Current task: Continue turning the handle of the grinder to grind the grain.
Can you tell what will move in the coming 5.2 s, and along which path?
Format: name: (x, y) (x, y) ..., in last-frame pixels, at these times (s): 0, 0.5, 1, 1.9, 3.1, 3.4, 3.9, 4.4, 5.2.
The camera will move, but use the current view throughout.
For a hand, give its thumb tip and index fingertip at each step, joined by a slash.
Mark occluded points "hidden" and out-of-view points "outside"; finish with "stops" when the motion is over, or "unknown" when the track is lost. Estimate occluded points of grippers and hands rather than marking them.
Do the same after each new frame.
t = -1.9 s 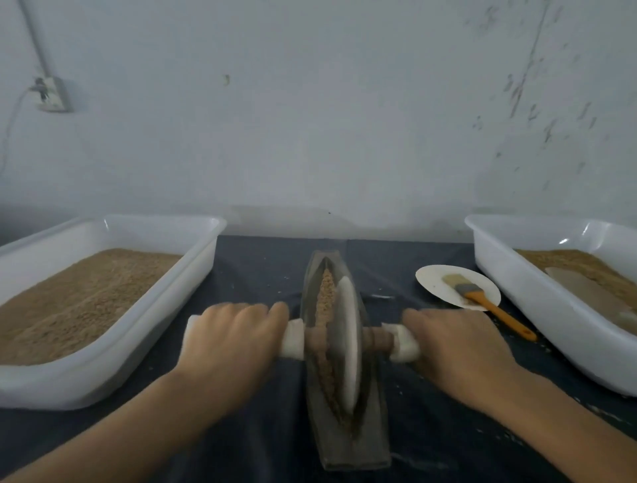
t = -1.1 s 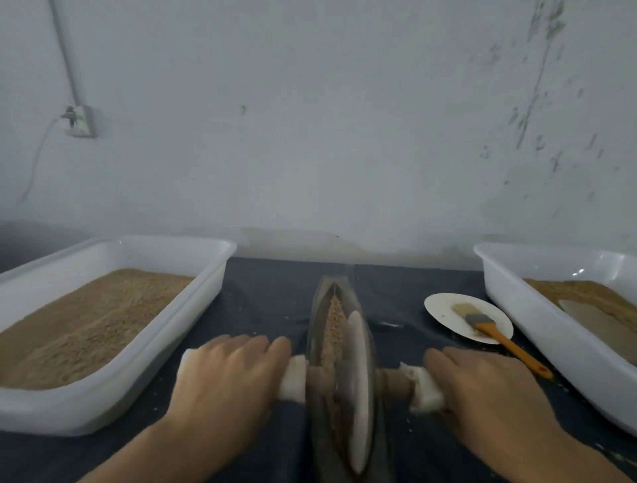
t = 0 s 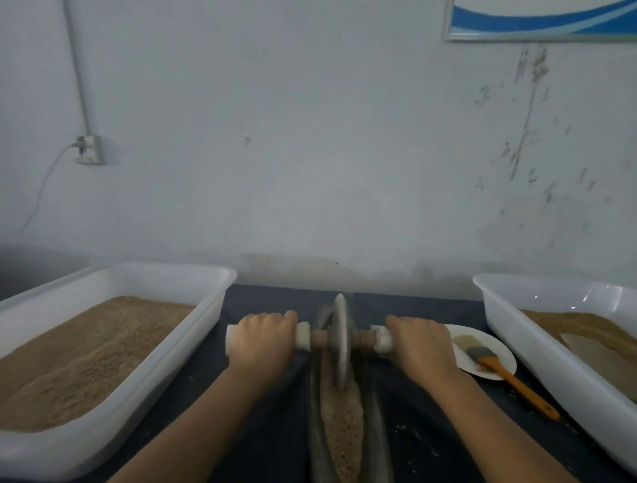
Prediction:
metal grinding wheel with handles: (340, 340) (351, 408) (356, 419) (349, 424) (342, 384) (354, 398) (349, 412) (337, 323) (346, 336)
left hand: (293, 338)/(287, 331) (268, 448)/(274, 408) (265, 460)/(272, 419) (276, 423)/(272, 406) (276, 394)/(268, 384) (275, 402)/(272, 386) (268, 424)/(264, 406) (291, 328)/(288, 325) (297, 330)/(296, 324)
right hand: (384, 348)/(392, 337) (413, 432)/(416, 402) (427, 440)/(437, 413) (406, 435)/(411, 413) (400, 398)/(407, 382) (396, 416)/(411, 401) (411, 432)/(420, 408) (378, 332)/(382, 321) (374, 349)/(386, 342)

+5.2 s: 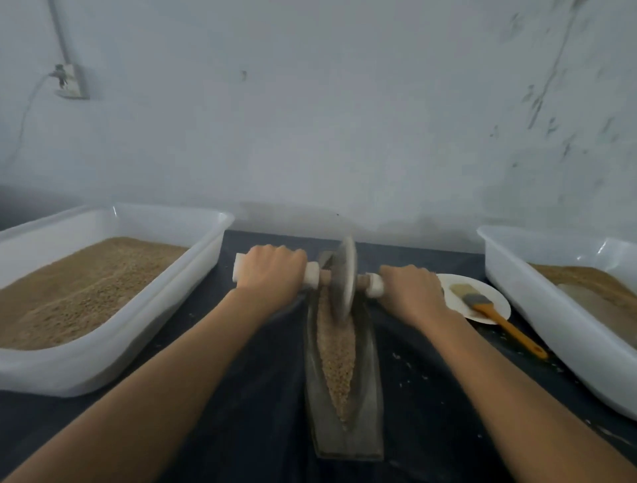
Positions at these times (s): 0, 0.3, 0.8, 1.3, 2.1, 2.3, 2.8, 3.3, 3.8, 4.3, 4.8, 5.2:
metal grinding wheel with handles: (344, 280) (349, 368) (342, 308) (333, 277) (342, 278) (343, 306) (334, 283) (350, 369) (336, 319) (338, 274) (353, 365) (348, 292)
left hand: (296, 272)/(294, 266) (241, 392)/(248, 364) (282, 309)/(278, 297) (287, 280)/(277, 273) (292, 265)/(290, 257) (296, 303)/(291, 289) (289, 281)/(280, 276) (257, 395)/(262, 356) (283, 319)/(274, 312) (289, 276)/(286, 269) (275, 374)/(278, 346) (297, 283)/(294, 272)
right hand: (372, 293)/(384, 287) (422, 406)/(430, 371) (394, 325)/(404, 311) (379, 288)/(388, 276) (379, 297)/(390, 287) (390, 323)/(401, 313) (384, 298)/(391, 285) (434, 419)/(432, 374) (393, 331)/(398, 316) (380, 288)/(386, 276) (408, 383)/(412, 368) (377, 309)/(389, 300)

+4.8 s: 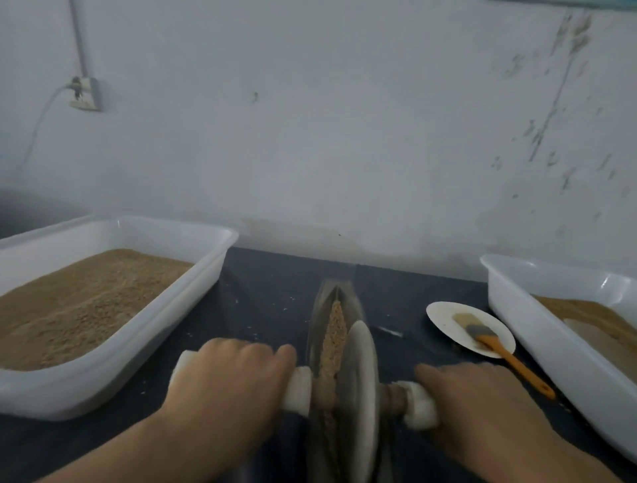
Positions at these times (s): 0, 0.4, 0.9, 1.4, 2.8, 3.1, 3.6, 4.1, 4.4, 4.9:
metal grinding wheel with handles: (358, 398) (352, 318) (341, 314) (378, 390) (356, 395) (333, 309) (364, 419) (344, 331) (347, 380) (348, 366)
left hand: (276, 405)/(281, 374) (300, 306)/(298, 295) (298, 313)/(292, 304) (290, 368)/(287, 361) (251, 425)/(264, 391) (290, 311)/(286, 307) (232, 467)/(259, 417) (283, 328)/(287, 316) (251, 397)/(266, 373) (277, 372)/(283, 353)
right hand: (414, 420)/(419, 405) (381, 336)/(393, 328) (378, 330)/(388, 317) (402, 393)/(401, 379) (416, 437)/(426, 403) (380, 319)/(386, 308) (431, 452)/(433, 417) (379, 348)/(394, 338) (393, 399)/(404, 375) (400, 390)/(411, 372)

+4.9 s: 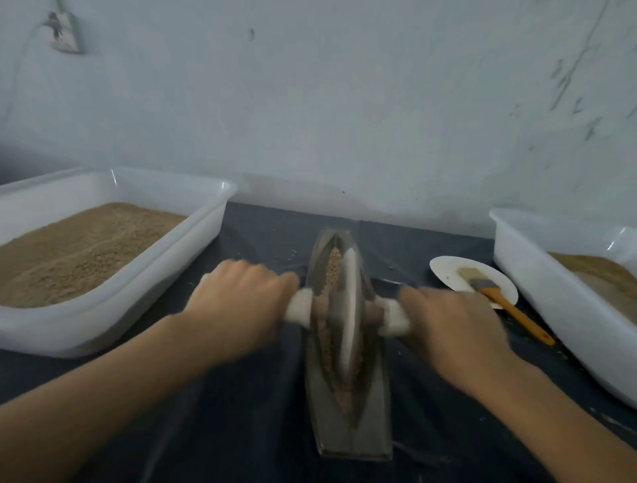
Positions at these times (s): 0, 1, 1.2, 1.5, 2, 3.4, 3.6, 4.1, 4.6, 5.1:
metal grinding wheel with handles: (348, 312) (345, 315) (335, 252) (350, 335) (341, 254) (344, 256) (352, 302) (337, 255) (359, 333) (353, 317)
left hand: (278, 317)/(283, 298) (268, 313)/(269, 298) (286, 248)/(283, 245) (244, 361)/(266, 322) (288, 248)/(285, 241) (290, 246)/(289, 242) (283, 294)/(285, 281) (289, 257)/(284, 253) (248, 344)/(267, 315) (277, 314)/(281, 291)
right hand: (399, 336)/(411, 318) (405, 336)/(427, 321) (387, 261)/(397, 255) (417, 368)/(433, 343) (383, 267)/(394, 256) (386, 271)/(397, 264) (403, 326)/(419, 313) (386, 262)/(394, 251) (416, 371)/(428, 346) (411, 357)/(428, 327)

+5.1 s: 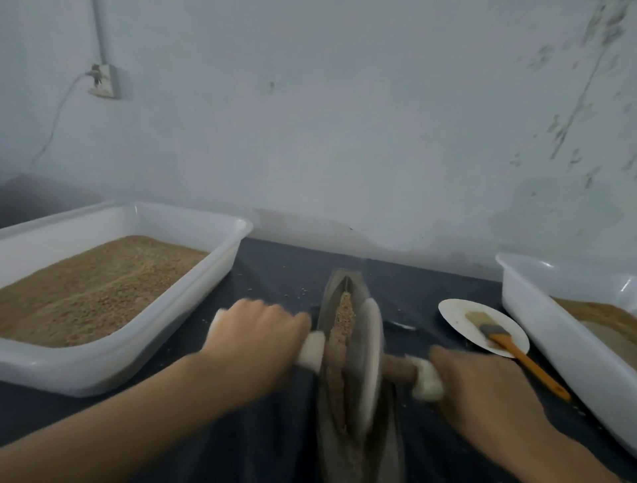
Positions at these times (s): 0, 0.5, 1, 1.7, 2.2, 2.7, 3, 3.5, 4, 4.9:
metal grinding wheel with handles: (365, 364) (361, 278) (369, 402) (366, 362) (355, 306) (375, 388) (354, 334) (369, 383) (350, 293) (354, 294)
left hand: (290, 357)/(295, 335) (303, 265)/(308, 256) (275, 400)/(283, 371) (290, 367)/(301, 338) (304, 296)/(302, 287) (269, 385)/(277, 372) (294, 327)/(291, 321) (279, 379)/(279, 363) (294, 292)/(292, 287) (302, 289)/(301, 279)
right hand: (423, 408)/(441, 378) (398, 298)/(407, 290) (430, 421)/(440, 402) (417, 390)/(432, 378) (397, 324)/(408, 314) (467, 434)/(487, 415) (409, 354)/(423, 345) (453, 423)/(464, 402) (400, 305)/(406, 295) (399, 312)/(407, 304)

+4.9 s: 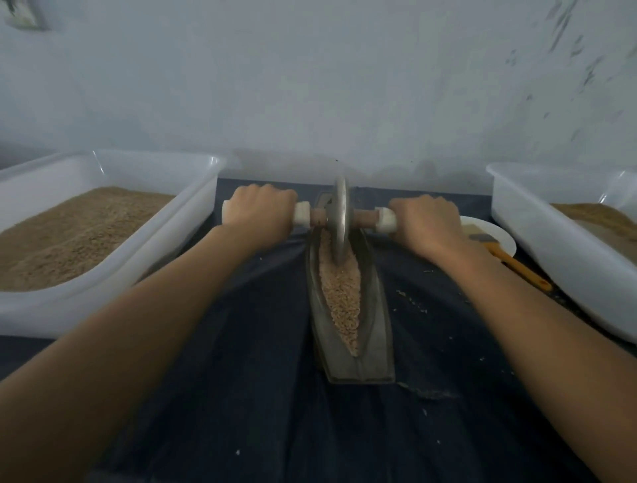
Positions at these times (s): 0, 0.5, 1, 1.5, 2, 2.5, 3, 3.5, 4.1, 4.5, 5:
metal grinding wheel with handles: (340, 218) (350, 275) (350, 243) (341, 225) (360, 292) (340, 214) (345, 286) (349, 262) (343, 221) (350, 301) (343, 229)
left hand: (286, 219)/(285, 209) (279, 277)/(273, 263) (287, 239)/(288, 226) (288, 221)/(287, 214) (269, 323)/(285, 282) (290, 212)/(290, 204) (286, 286)/(284, 269) (287, 260)/(287, 246) (288, 216)/(288, 208) (272, 313)/(271, 291) (286, 221)/(286, 214)
right hand: (388, 231)/(396, 221) (418, 291)/(430, 275) (397, 260)/(406, 252) (391, 235)/(398, 225) (420, 314)/(437, 301) (391, 226)/(395, 218) (400, 303)/(413, 284) (400, 287)/(411, 270) (386, 237)/(397, 226) (448, 344)/(450, 297) (392, 243)/(402, 235)

